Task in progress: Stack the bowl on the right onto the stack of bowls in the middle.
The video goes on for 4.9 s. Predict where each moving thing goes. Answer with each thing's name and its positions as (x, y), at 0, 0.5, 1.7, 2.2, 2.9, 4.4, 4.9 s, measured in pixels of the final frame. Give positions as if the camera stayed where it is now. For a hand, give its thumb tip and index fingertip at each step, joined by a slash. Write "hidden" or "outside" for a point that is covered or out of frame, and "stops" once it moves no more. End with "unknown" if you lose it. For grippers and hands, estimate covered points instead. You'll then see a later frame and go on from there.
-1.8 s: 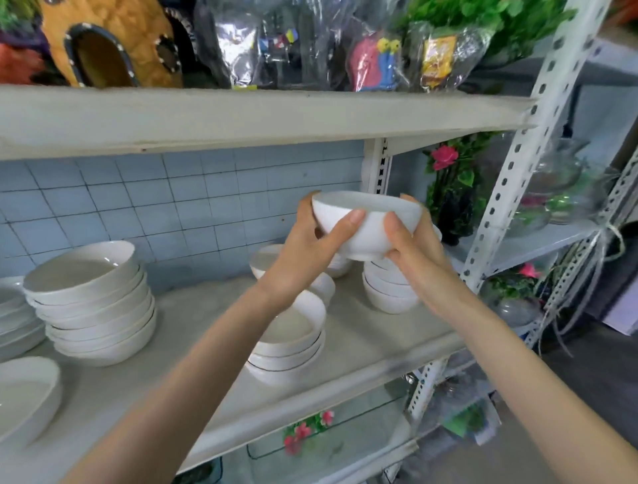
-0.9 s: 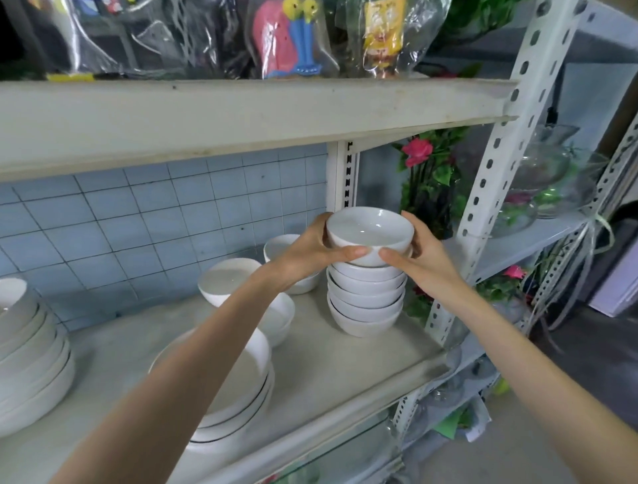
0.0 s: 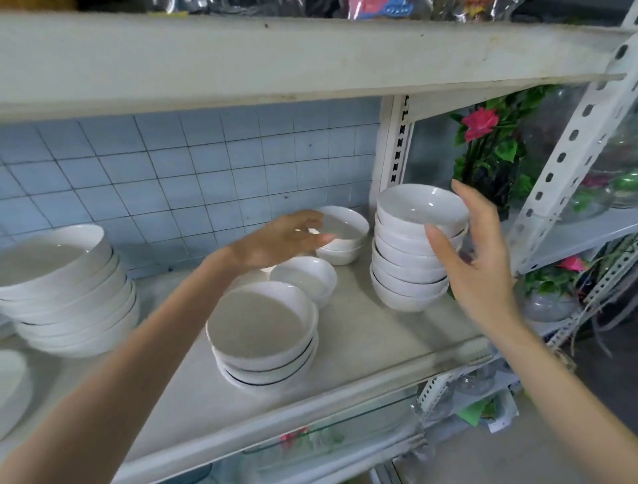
white flared-rim bowl: (304, 279) (304, 279) (237, 231) (171, 237) outside outside outside
left hand: (332, 236)/(333, 220) (245, 277)/(255, 269) (220, 238)/(214, 220) (153, 249)/(140, 226) outside outside outside
right hand: (431, 221)/(450, 183) (319, 290)/(329, 259) (239, 240)/(250, 213) (172, 244)/(183, 214) outside outside outside

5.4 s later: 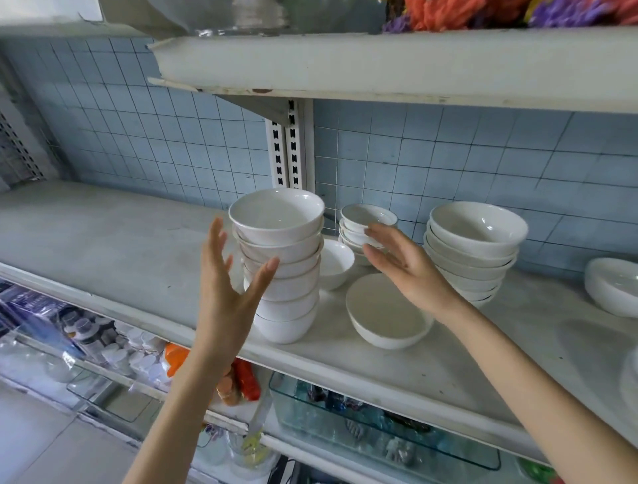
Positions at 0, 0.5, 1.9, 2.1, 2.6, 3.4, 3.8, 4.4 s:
cream ceramic bowl: (388, 311) (388, 311) (430, 261) (463, 217) (490, 199) (483, 215) stops
left hand: (277, 256)/(224, 215) (401, 346)/(357, 284) (443, 299)/(387, 237) (461, 250)/(422, 193) (484, 209)/(456, 184) (468, 232)/(468, 206) (467, 226)/(439, 207) (363, 289)/(344, 276)
right hand: (365, 251)/(359, 227) (402, 326)/(421, 276) (456, 302)/(467, 237) (498, 247)/(504, 195) (508, 210)/(525, 182) (493, 235)/(509, 208) (488, 245)/(513, 209) (471, 313)/(506, 270)

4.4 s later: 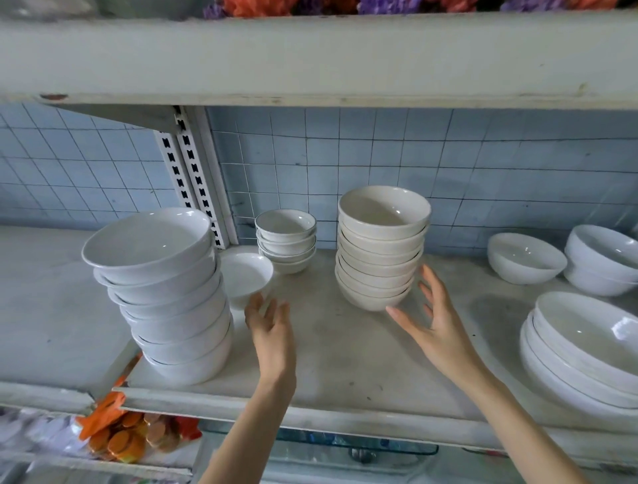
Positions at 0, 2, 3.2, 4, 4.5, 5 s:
white flared-rim bowl: (245, 276) (250, 275) (320, 335) (324, 357) (385, 371) (540, 340)
left hand: (283, 304)/(264, 292) (240, 297)/(247, 310) (301, 343)/(297, 309) (342, 389)/(324, 313) (405, 399)/(378, 308) (504, 344)/(472, 297)
right hand: (387, 312)/(416, 262) (379, 287)/(420, 231) (387, 297)/(430, 252) (342, 381)/(362, 314) (407, 391)/(430, 318) (540, 343)/(511, 300)

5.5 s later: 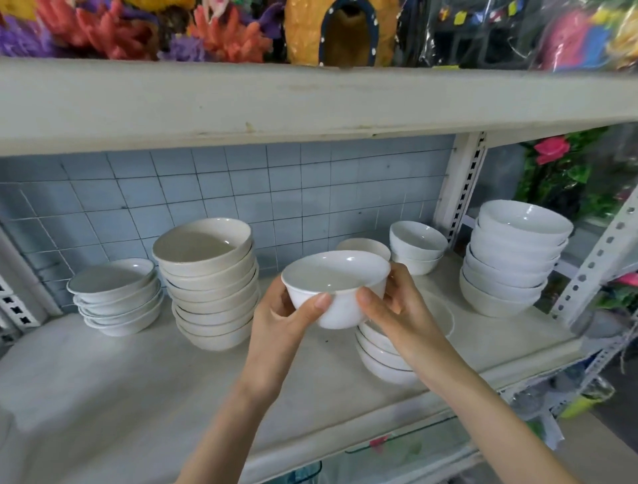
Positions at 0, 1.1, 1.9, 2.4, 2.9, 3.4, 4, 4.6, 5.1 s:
white flared-rim bowl: (336, 286) (122, 324) outside outside outside outside outside outside outside
left hand: (327, 298)/(322, 272) (66, 380)/(29, 312) outside outside outside outside outside outside outside
right hand: (365, 293)/(358, 264) (71, 387)/(141, 282) outside outside outside outside outside outside outside

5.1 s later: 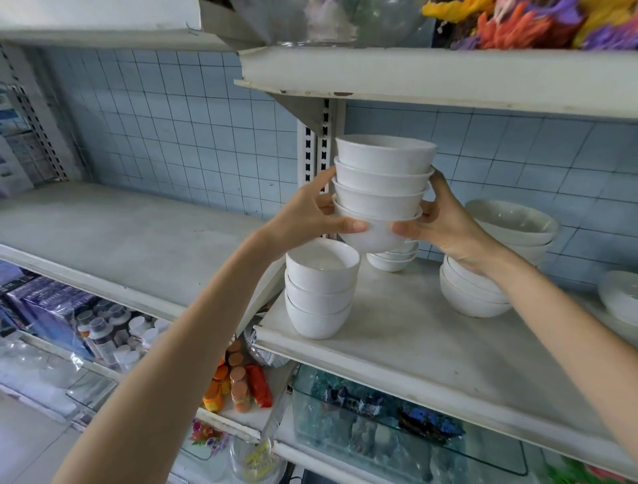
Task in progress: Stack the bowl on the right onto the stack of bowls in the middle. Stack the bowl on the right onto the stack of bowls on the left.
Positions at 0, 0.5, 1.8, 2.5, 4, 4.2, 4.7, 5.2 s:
white flared-rim bowl: (382, 183) (464, 255) (426, 311) (441, 313) hidden hidden hidden hidden
white flared-rim bowl: (385, 155) (459, 220) (421, 276) (409, 274) stops
short stack of white bowls: (378, 220) (447, 288) (408, 332) (384, 314) stops
left hand: (357, 231)/(348, 175) (434, 304)/(409, 237) (415, 339)/(386, 279) (500, 412)/(470, 361) outside outside outside outside
right hand: (392, 229)/(406, 164) (487, 306)/(477, 220) (436, 340)/(444, 285) outside outside outside outside outside

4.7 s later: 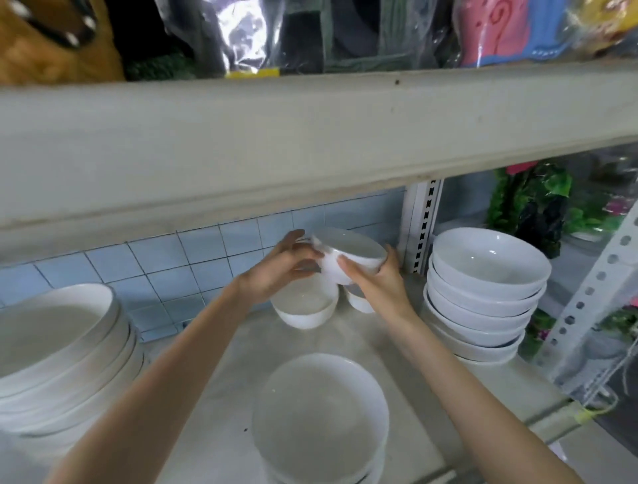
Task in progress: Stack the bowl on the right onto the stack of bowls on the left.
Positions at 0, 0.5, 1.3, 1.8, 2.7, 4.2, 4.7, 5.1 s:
glossy white bowl: (348, 255) (328, 286) (504, 229) (496, 239) stops
small white bowl: (361, 299) (361, 299) (361, 299) (361, 299) (361, 299) (361, 299) (370, 286) (371, 284)
left hand: (325, 261)/(314, 230) (309, 276)/(295, 259) (494, 242)/(465, 207) (496, 264)/(461, 226) (460, 244)/(461, 243) (311, 281)/(314, 270) (285, 308)/(270, 298) (283, 312)/(276, 297)
right hand: (338, 264)/(366, 247) (316, 282)/(351, 261) (511, 238)/(540, 196) (500, 258)/(530, 221) (524, 261)/(533, 227) (376, 325)/(369, 317) (351, 311)/(391, 278) (347, 299)/(371, 284)

